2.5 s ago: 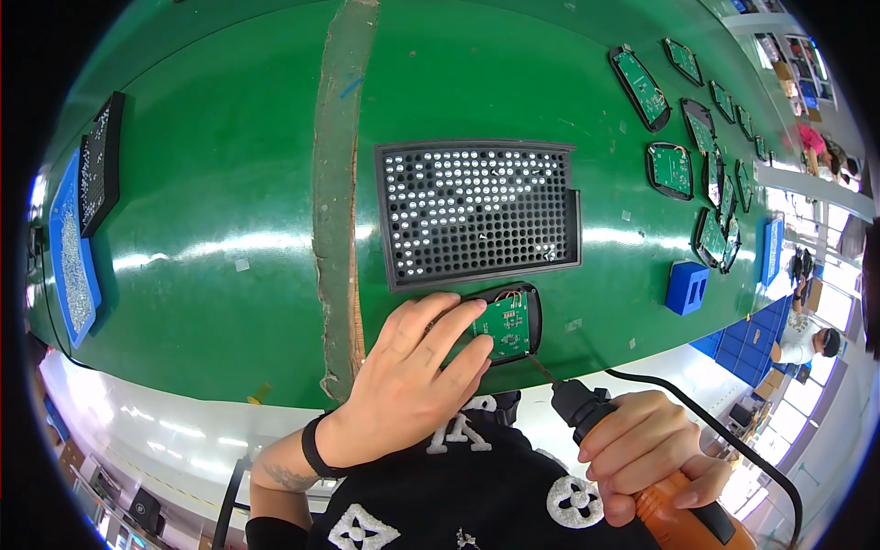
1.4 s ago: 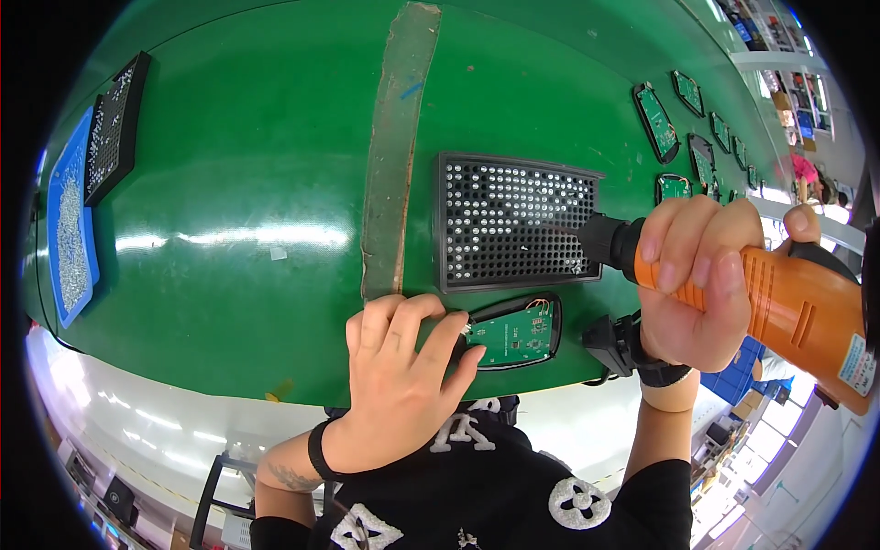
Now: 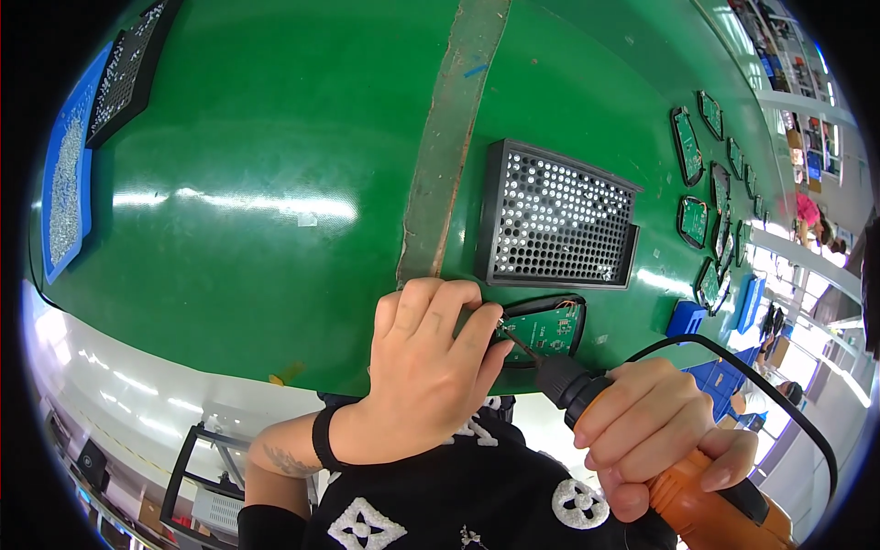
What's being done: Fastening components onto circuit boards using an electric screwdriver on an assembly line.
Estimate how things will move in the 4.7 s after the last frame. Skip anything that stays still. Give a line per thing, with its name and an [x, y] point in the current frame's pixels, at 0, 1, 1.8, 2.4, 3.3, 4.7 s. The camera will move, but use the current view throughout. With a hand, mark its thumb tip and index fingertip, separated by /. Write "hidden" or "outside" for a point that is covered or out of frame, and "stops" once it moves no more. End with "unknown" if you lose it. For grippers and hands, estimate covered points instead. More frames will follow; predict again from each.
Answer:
orange electric screwdriver: [667, 467] [666, 459] [648, 467] [658, 458] [793, 449] [779, 391]
green circuit board in black housing: [525, 331] [527, 331] [526, 331] [533, 335] [543, 339] outside
green circuit board in black housing: [687, 146] [687, 146] [687, 146] [687, 146] [687, 146] [668, 172]
right hand: [588, 486]/[719, 475] [603, 497]/[728, 464] [589, 503]/[712, 479] [603, 498]/[730, 464] [747, 448]/[800, 403] [789, 380]/[802, 371]

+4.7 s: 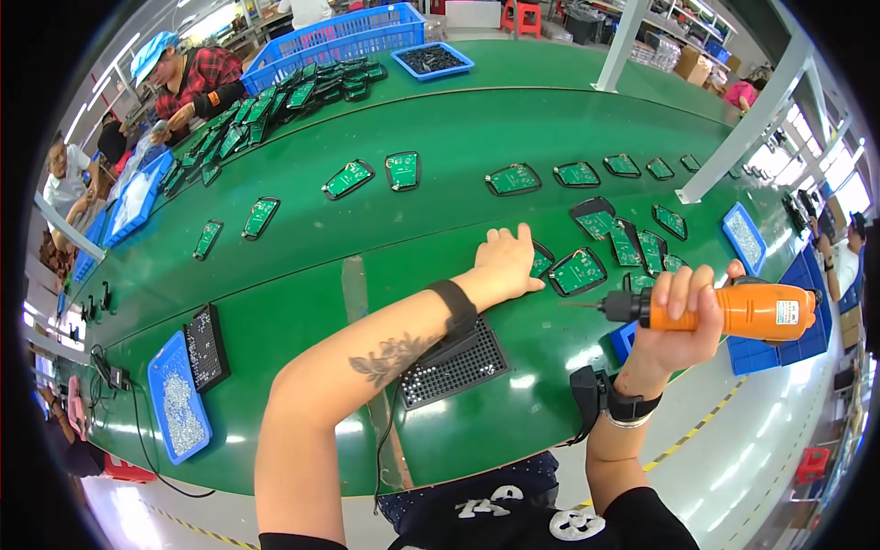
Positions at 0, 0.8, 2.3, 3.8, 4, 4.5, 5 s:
orange electric screwdriver: [715, 309] [600, 251] [603, 306] [573, 463] [562, 463] [521, 351] [511, 326]
green circuit board in black housing: [533, 257] [460, 440] [473, 423] [474, 423] [474, 423] [490, 426] [477, 432]
left hand: [533, 285]/[521, 235] [451, 470]/[457, 430] [475, 445]/[465, 426] [475, 449]/[465, 425] [476, 449]/[466, 426] [497, 450]/[487, 432] [461, 447]/[445, 431]
right hand: [709, 292]/[729, 261] [532, 260]/[557, 217] [543, 295]/[575, 252] [530, 475]/[569, 436] [521, 469]/[552, 435] [483, 343]/[488, 290] [472, 323]/[476, 265]

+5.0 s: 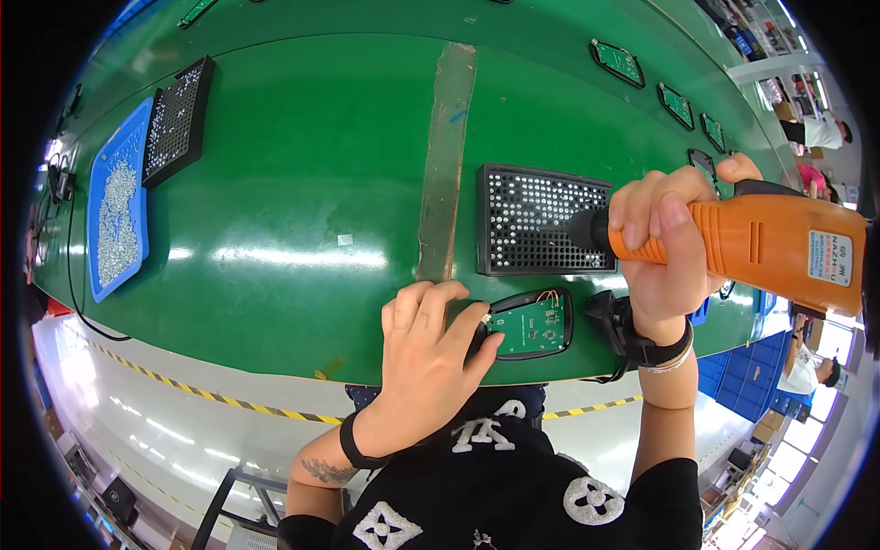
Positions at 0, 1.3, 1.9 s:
orange electric screwdriver: [729, 241] [667, 404] [714, 389]
right hand: [671, 201]/[722, 142] [564, 400]/[665, 355] [597, 382]/[693, 329]

